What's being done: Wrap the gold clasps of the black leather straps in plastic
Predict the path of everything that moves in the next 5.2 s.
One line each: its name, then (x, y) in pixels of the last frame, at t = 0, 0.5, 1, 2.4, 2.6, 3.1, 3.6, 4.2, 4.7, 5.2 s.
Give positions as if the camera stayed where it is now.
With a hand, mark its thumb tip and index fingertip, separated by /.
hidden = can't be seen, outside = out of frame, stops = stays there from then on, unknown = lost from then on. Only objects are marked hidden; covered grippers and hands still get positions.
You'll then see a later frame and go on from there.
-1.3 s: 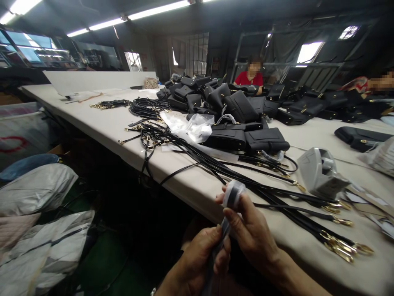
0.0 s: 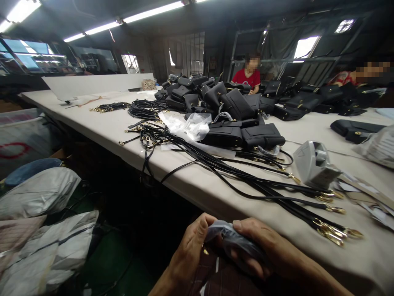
coiled black strap in plastic sleeve: (233, 238) (249, 249) (253, 251) (232, 187) (231, 187) (229, 184) (230, 185) (231, 187) (233, 207) (235, 207)
brown and white paper strip: hidden hidden hidden hidden hidden hidden hidden (384, 204) (326, 196) (287, 203)
left hand: (207, 217)/(221, 236) (232, 249)/(224, 252) (250, 259)/(242, 241) (226, 197)/(228, 196) (227, 194)/(231, 193) (230, 192)/(231, 191) (226, 193)/(227, 190) (231, 195)/(228, 192) (232, 212)/(227, 207) unknown
right hand: (232, 219)/(232, 256) (245, 217)/(251, 265) (241, 208)/(260, 261) (238, 188)/(239, 191) (232, 184)/(236, 183) (230, 179)/(233, 180) (386, 208)/(383, 207) (392, 217)/(393, 224) (331, 203)/(332, 209) (296, 211)/(299, 219)

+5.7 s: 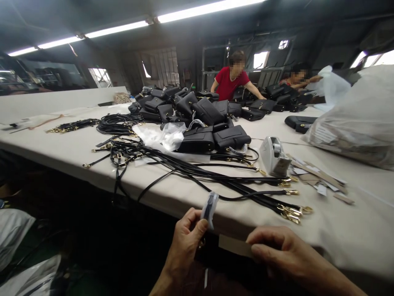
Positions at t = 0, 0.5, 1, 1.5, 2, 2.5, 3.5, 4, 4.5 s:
coiled black strap in plastic sleeve: (209, 211) (212, 219) (220, 225) (222, 225) (222, 223) (222, 223) (220, 223) (226, 219) (226, 215)
brown and white paper strip: (235, 246) (226, 238) (208, 217) (214, 232) (222, 245) (218, 240) (214, 234) (219, 232) (217, 218)
left hand: (210, 220)/(213, 224) (211, 227)/(215, 231) (219, 237)/(222, 240) (223, 239)/(216, 230) (221, 233)/(213, 233) (222, 234)/(216, 240) (213, 232)/(212, 236) (211, 233)/(220, 226) (214, 239)/(222, 222)
right hand: (248, 248)/(247, 252) (234, 240)/(232, 244) (223, 250)/(211, 230) (221, 241)/(213, 224) (229, 236)/(216, 229) (220, 237)/(216, 231) (214, 234)/(210, 228) (218, 229)/(217, 220) (220, 225)/(216, 217)

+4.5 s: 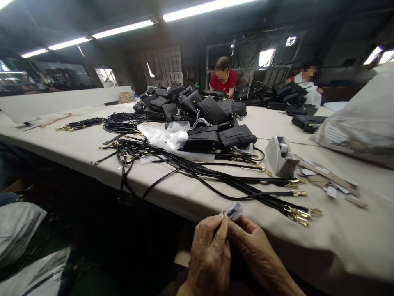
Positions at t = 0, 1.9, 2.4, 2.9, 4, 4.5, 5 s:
coiled black strap in plastic sleeve: (231, 214) hidden hidden (219, 215) (221, 208) (223, 212) (227, 211)
brown and white paper strip: (223, 216) hidden hidden (211, 213) (216, 212) (218, 217) (225, 219)
right hand: (226, 223)/(221, 215) (289, 153)/(288, 157) (295, 161)/(294, 165) (292, 167)/(294, 175) (217, 214)/(227, 227) (222, 222)/(222, 230) (221, 218)/(217, 212)

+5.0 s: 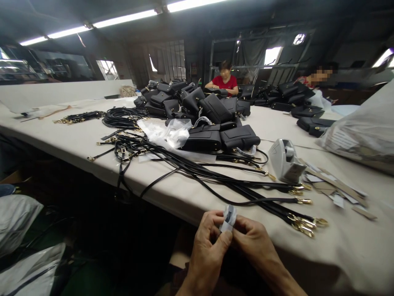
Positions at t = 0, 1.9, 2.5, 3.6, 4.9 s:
bunch of black straps with gold clasps: (197, 170) (197, 170) (197, 170) (197, 170) (189, 166)
left hand: (233, 231)/(232, 227) (189, 183)/(193, 183) (191, 186)/(194, 184) (131, 210)/(136, 213) (152, 206)/(177, 191)

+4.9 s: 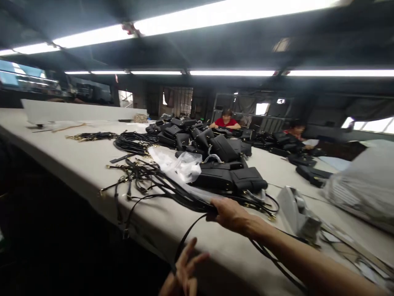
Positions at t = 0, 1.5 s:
bunch of black straps with gold clasps: (206, 206) (267, 135)
left hand: (173, 255)/(194, 236) (236, 136)/(230, 138)
right hand: (212, 220)/(213, 214) (355, 117)/(368, 110)

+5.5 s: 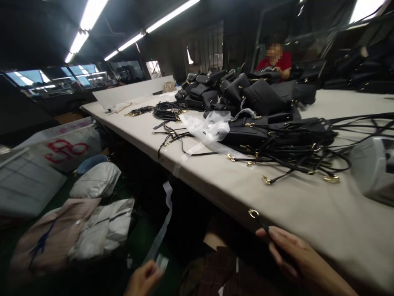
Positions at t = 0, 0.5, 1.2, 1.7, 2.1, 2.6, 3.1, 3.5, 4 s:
single black strap with gold clasp: (263, 225) (216, 233) (219, 258) (212, 260) (213, 254) (210, 254) (215, 258) (220, 248) (225, 248)
long clear plastic sleeve: hidden (208, 249) (194, 264) (194, 267) (194, 267) (196, 259) (197, 253) (210, 262) (214, 265)
right hand: (267, 230)/(257, 238) (208, 248)/(212, 244) (225, 252)/(233, 295) (218, 250)/(223, 292) (218, 248)/(224, 289) (214, 246)/(222, 288) (216, 259)/(239, 280) (225, 248)/(235, 265) (225, 262)/(224, 260)

